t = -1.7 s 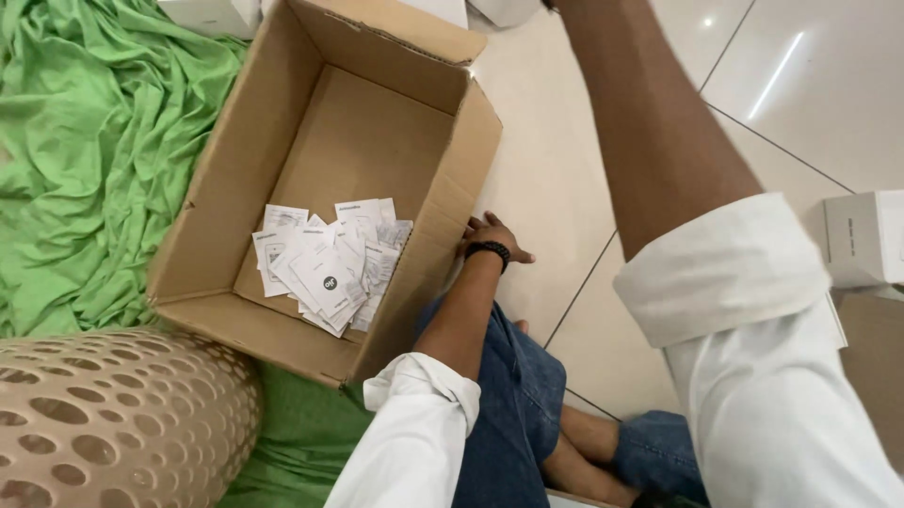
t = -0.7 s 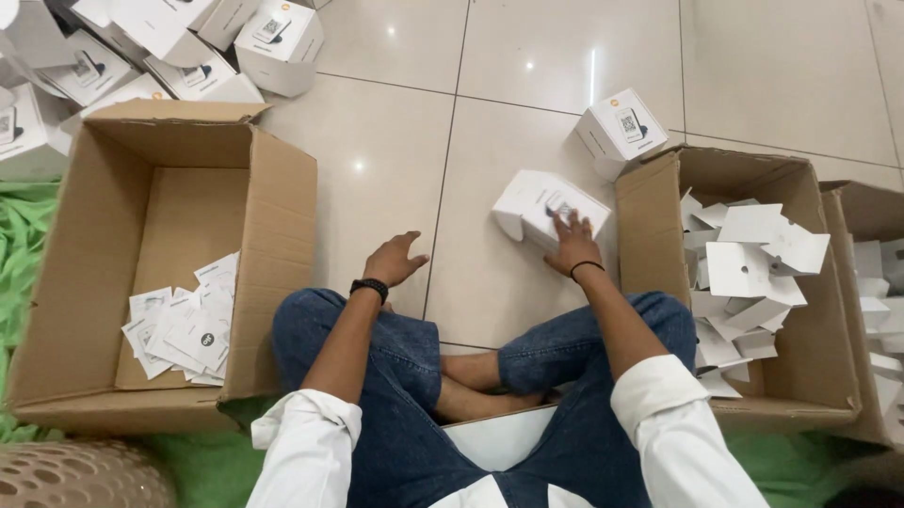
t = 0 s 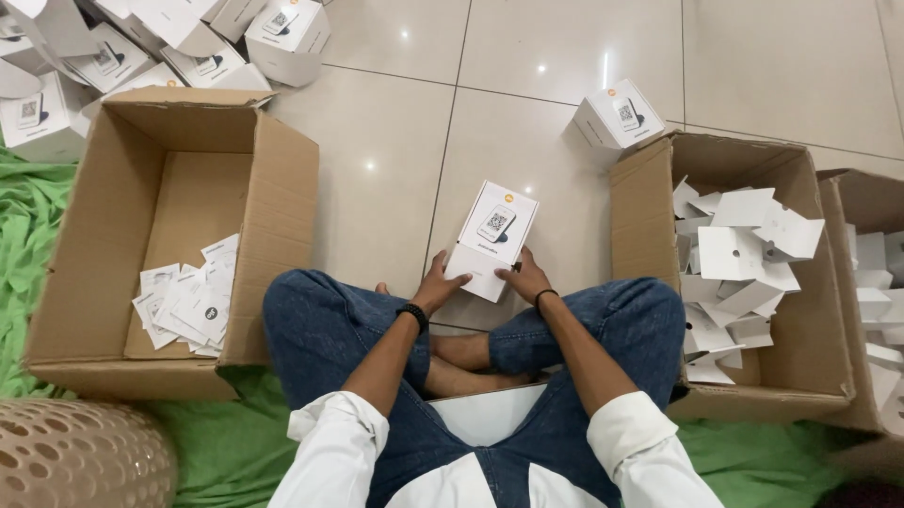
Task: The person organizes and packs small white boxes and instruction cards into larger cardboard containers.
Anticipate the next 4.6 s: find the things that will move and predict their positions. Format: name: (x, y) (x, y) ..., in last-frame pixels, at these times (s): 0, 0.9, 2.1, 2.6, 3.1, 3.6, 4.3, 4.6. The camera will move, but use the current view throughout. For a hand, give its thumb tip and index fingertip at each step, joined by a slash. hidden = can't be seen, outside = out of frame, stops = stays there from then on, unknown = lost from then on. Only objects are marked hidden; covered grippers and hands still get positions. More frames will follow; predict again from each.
small white product box: (492, 237) (488, 247) (463, 244) (457, 253) (451, 254) (464, 247) stops
white cardboard insert with round hole: hidden hidden (463, 249) (464, 261) (455, 262) (485, 221) (764, 189) hidden
left hand: (470, 279)/(443, 251) (474, 238)/(456, 229) (395, 199)/(379, 194) (456, 274)/(448, 234) (437, 287)/(426, 237) (466, 257)/(459, 196) (685, 293)/(705, 239) (582, 254)/(586, 212)
right hand: (501, 273)/(525, 243) (526, 240)/(518, 227) (474, 288)/(475, 276) (463, 311)/(453, 299) (467, 288)/(467, 274) (502, 237)/(512, 213) (781, 227)/(795, 214) (649, 186)/(642, 175)

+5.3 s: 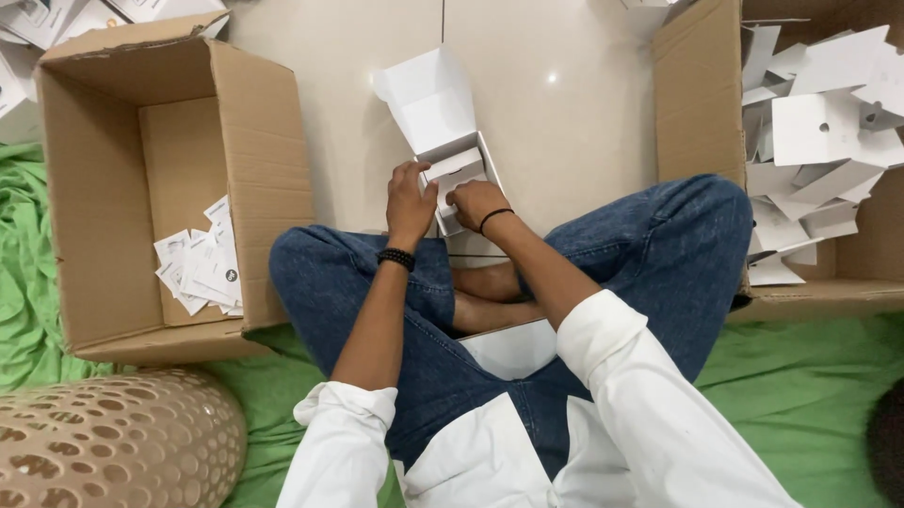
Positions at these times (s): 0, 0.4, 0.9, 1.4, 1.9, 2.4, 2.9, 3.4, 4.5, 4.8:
small white product box: (458, 181) (462, 193) (487, 181) (487, 181) (493, 172) (490, 160) (495, 163) (497, 164) (488, 181) (488, 181)
folded white cardboard insert with slot: (459, 181) (470, 150) outside outside hidden hidden hidden hidden hidden hidden
bunch of white instruction cards: hidden (477, 187) (477, 187) (477, 187) (477, 187) (478, 158) (484, 156) (479, 158) (460, 141) (427, 142)
left hand: (435, 182)/(427, 164) (446, 150)/(432, 134) (867, 136)/(877, 84) (865, 206)/outside (479, 165)/(469, 133) (465, 173)/(449, 161) (471, 172)/(461, 171) (472, 173)/(463, 171) (444, 145)/(449, 146) (421, 143)/(422, 142)
right hand: (463, 211)/(452, 205) (479, 182)/(472, 172) (850, 188)/(863, 169) outside (529, 160)/(524, 137) (490, 183)/(482, 152) (488, 168)/(503, 136) (474, 178)/(483, 165) (532, 138)/(527, 131) (491, 144)/(484, 143)

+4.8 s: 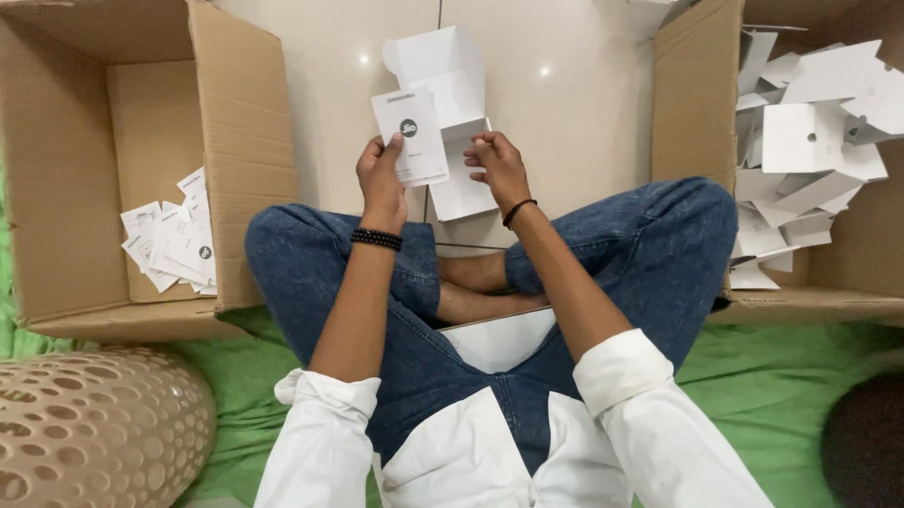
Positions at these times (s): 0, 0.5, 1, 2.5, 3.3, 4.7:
bunch of white instruction cards: (410, 135) (398, 138) (421, 145) (308, 165) (167, 243) (167, 243)
left hand: (403, 137)/(405, 136) (393, 145)/(383, 136) (419, 153)/(403, 139) (304, 171)/(303, 156) (173, 263)/(141, 265) (433, 143)/(439, 117)
right hand: (475, 143)/(468, 141) (467, 182)/(454, 166) (479, 179)/(480, 170) (312, 164)/(316, 149) (256, 237)/(241, 230) (511, 171)/(511, 150)

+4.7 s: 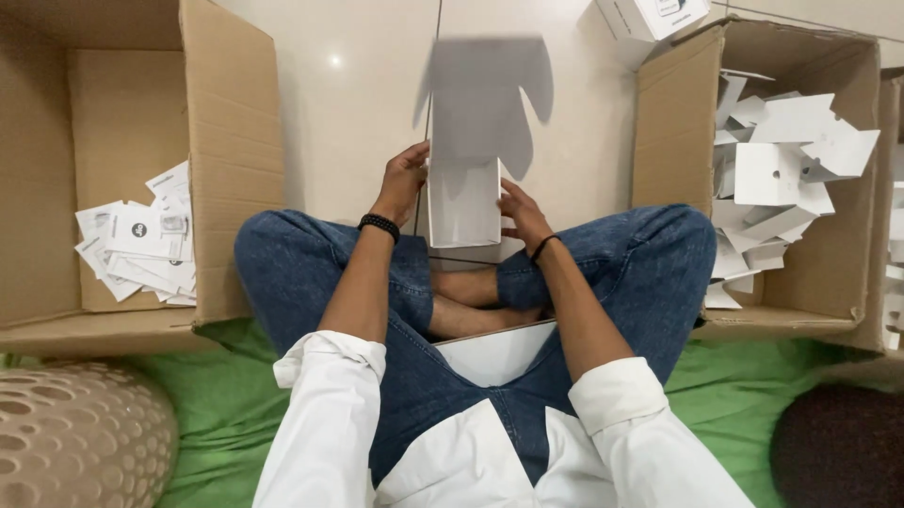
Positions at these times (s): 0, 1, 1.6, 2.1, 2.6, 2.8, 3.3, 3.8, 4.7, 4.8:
small white product box: (463, 198) (457, 210) (464, 170) outside hidden hidden hidden hidden hidden hidden
small white product box: (650, 20) (650, 20) (650, 20) (650, 20) (650, 20) (650, 20) outside (652, 8) (530, 83) (535, 88)
left hand: (426, 168)/(433, 143) (421, 164)/(417, 173) (395, 179)/(383, 151) (389, 180)/(394, 145) (399, 193)/(401, 154) (393, 187)/(396, 146) (383, 189)/(385, 125) (390, 192)/(383, 123) stops
right hand: (501, 201)/(501, 181) (497, 176)/(490, 177) (492, 170)/(493, 165) outside unknown

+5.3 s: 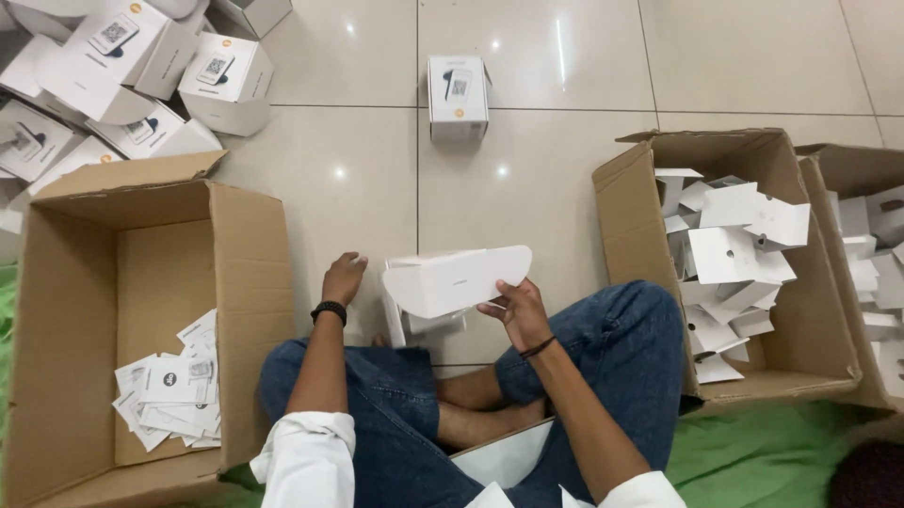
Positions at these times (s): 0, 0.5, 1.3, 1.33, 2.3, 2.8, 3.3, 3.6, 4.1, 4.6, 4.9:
small white product box: (431, 296) (464, 326) (457, 317) (459, 317) (504, 293) (457, 308) (454, 309) (449, 318) (488, 308) stops
white cardboard insert with round hole: hidden (461, 327) (450, 307) (451, 302) (706, 167) stops
folded white cardboard insert with slot: hidden hidden hidden hidden (448, 296) (448, 296) (453, 304) (442, 293) (786, 263) outside outside
left hand: (369, 260)/(358, 253) (426, 302)/(418, 288) (437, 329)/(423, 338) (436, 326)/(422, 335) (608, 260)/(602, 240) (428, 309)/(424, 296) (426, 314)/(424, 302) (419, 277)/(406, 262) (771, 248)/(785, 217) (778, 279)/(789, 250) (573, 255)/(573, 236)
right hand: (495, 279)/(487, 275) (517, 285)/(519, 254) (480, 304)/(487, 289) (482, 301)/(488, 286) (666, 230)/(666, 215) (461, 306)/(458, 291) (453, 333)/(444, 322) (452, 306)/(449, 291) (759, 291)/(779, 282) outside (641, 238)/(642, 219)

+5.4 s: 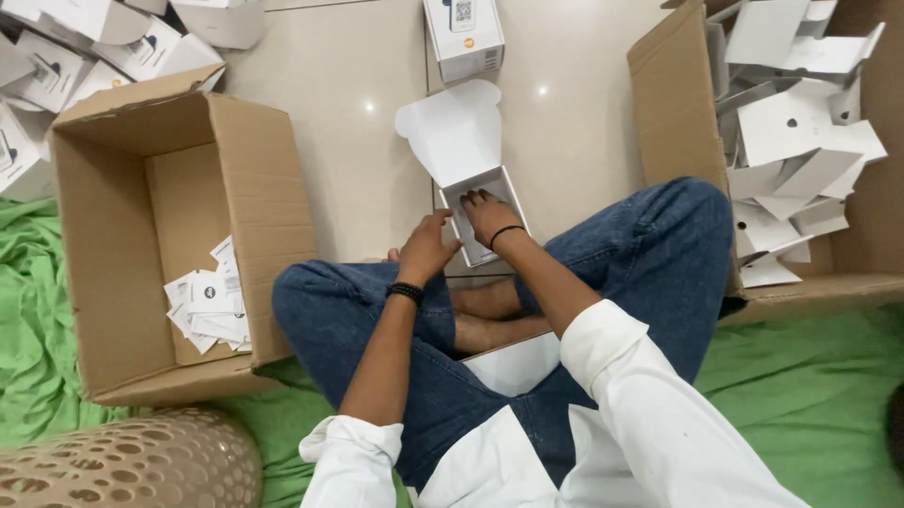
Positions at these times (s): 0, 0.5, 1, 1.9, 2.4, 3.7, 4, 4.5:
small white product box: (482, 216) (487, 222) (476, 236) (476, 236) (476, 236) (476, 236) (476, 236) (461, 230)
bunch of white instruction cards: (477, 223) (482, 226) (472, 218) (455, 197) (462, 214) (192, 325) (175, 336) (175, 336)
left hand: (460, 242)/(448, 214) (473, 264)/(462, 218) (472, 225)/(458, 201) (408, 195)/(415, 191) (449, 208)/(449, 198) (168, 333)/(156, 328) (177, 315)/(137, 332) (407, 181)/(398, 168)
right hand: (479, 227)/(467, 207) (483, 225)/(472, 209) (486, 215)/(486, 196) (492, 179)/(501, 171) (474, 194)/(473, 177) (228, 284)/(209, 255) (328, 213)/(321, 197) (490, 182)/(497, 162)

